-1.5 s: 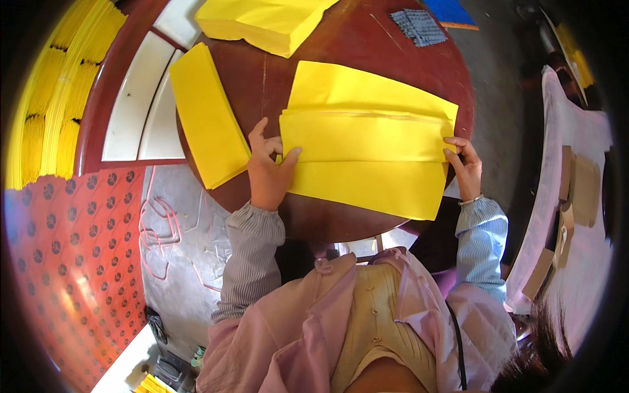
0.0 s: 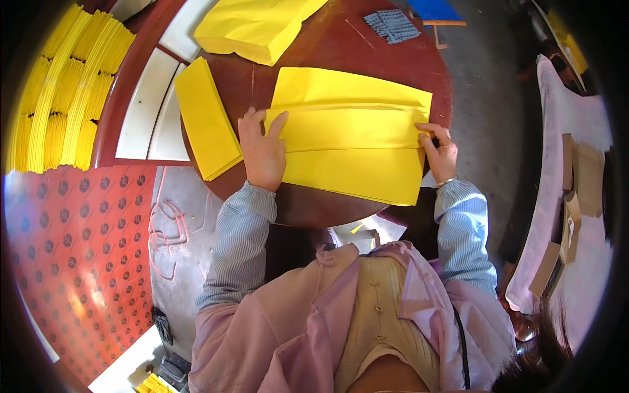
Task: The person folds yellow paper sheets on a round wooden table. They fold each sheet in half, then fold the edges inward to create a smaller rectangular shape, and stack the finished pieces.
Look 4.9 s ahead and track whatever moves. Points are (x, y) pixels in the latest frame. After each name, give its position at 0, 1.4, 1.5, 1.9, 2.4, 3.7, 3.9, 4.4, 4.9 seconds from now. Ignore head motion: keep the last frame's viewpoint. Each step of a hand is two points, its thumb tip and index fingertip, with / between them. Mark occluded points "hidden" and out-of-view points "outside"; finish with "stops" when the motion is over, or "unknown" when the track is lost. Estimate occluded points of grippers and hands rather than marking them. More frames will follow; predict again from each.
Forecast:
left hand: (276, 137)/(282, 113) (327, 140)/(326, 134) (326, 140)/(319, 143) (325, 138)/(317, 138) (318, 137)/(307, 143) (310, 144)/(309, 137) (320, 142)/(328, 130) (305, 158)/(306, 151) (313, 145)/(315, 133)
right hand: (423, 136)/(421, 127) (367, 139)/(368, 130) (368, 139)/(371, 134) (366, 137)/(361, 127) (384, 148)/(385, 143) (395, 148)/(398, 143) (372, 147)/(367, 132) (376, 158)/(377, 152) (398, 153)/(403, 151)

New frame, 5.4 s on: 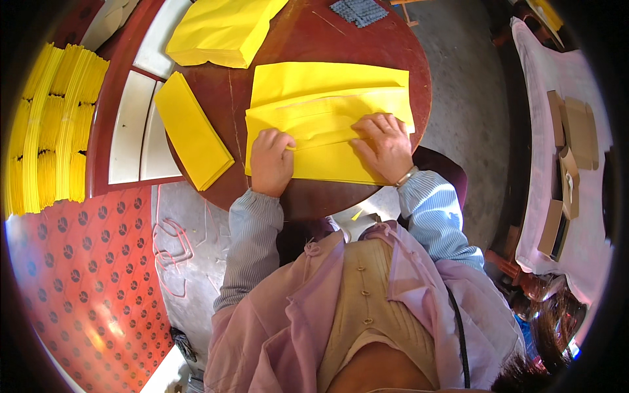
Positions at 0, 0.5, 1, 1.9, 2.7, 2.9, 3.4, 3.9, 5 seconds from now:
folded yellow paper sheet: (329, 118) (331, 117) (334, 114) (329, 121) (329, 121) (331, 120) (331, 118) (330, 120) (271, 158)
left hand: (286, 149)/(291, 142) (289, 140)/(284, 133) (302, 138)/(315, 128) (262, 156)/(268, 148) (324, 125)/(308, 96) (325, 123)/(307, 97) (306, 130)/(263, 104) (298, 127)/(260, 107) (256, 152)/(259, 133)
right hand: (357, 140)/(359, 128) (393, 129)/(395, 122) (344, 139)/(338, 128) (372, 133)/(371, 121) (324, 132)/(324, 104) (314, 128)/(322, 98) (378, 112)/(391, 85) (386, 99)/(387, 81) (341, 176)/(331, 156)

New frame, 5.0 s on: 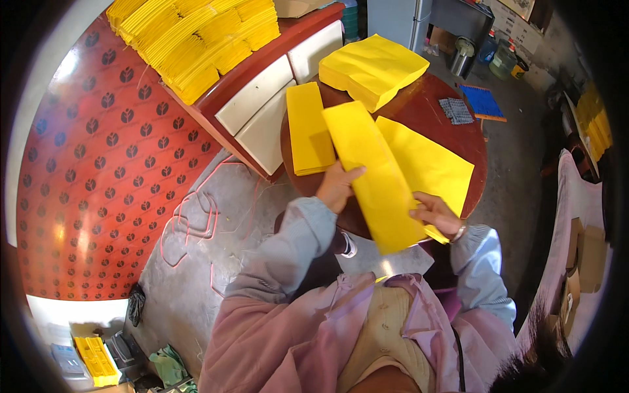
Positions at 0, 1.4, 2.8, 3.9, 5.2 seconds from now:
folded yellow paper sheet: (374, 175) (310, 131) stops
left hand: (363, 167)/(368, 158) (331, 131)/(318, 109) (399, 203)/(398, 175) outside (409, 180)/(414, 175)
right hand: (410, 214)/(405, 201) (328, 152)/(332, 145) (456, 117)/(461, 108) (462, 222)/(468, 212) (433, 232)/(433, 222)

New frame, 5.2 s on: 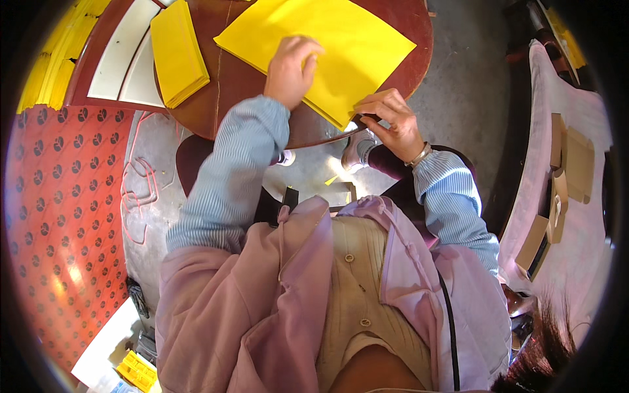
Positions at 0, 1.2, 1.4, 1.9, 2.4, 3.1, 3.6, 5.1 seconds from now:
left hand: (315, 60)/(319, 52) (330, 106)/(327, 100) (329, 102)/(325, 98) (327, 107)/(327, 99) (329, 100)/(326, 95) (330, 100)/(326, 95) (328, 103)/(326, 96) (323, 102)/(325, 96)
right hand: (365, 121)/(360, 108) (354, 112)/(359, 103) (352, 116)/(354, 106) (351, 110)/(356, 105) stops

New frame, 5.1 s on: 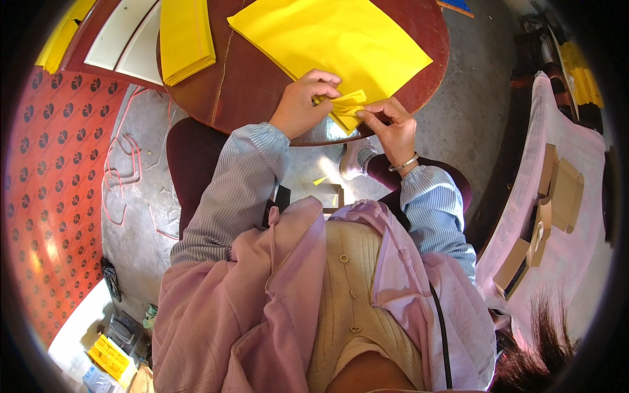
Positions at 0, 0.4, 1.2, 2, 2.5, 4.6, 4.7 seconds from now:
left hand: (331, 102)/(334, 96) (338, 102)/(335, 95) (339, 100)/(336, 97) (338, 104)/(336, 98) (338, 104)/(336, 98) (344, 104)/(342, 96) (344, 104)/(342, 96)
right hand: (361, 114)/(366, 109) (359, 114)/(365, 104) (361, 117)/(365, 111) (358, 114)/(369, 108) (375, 107)/(380, 106) (362, 121)/(364, 117) (362, 120)/(364, 116)

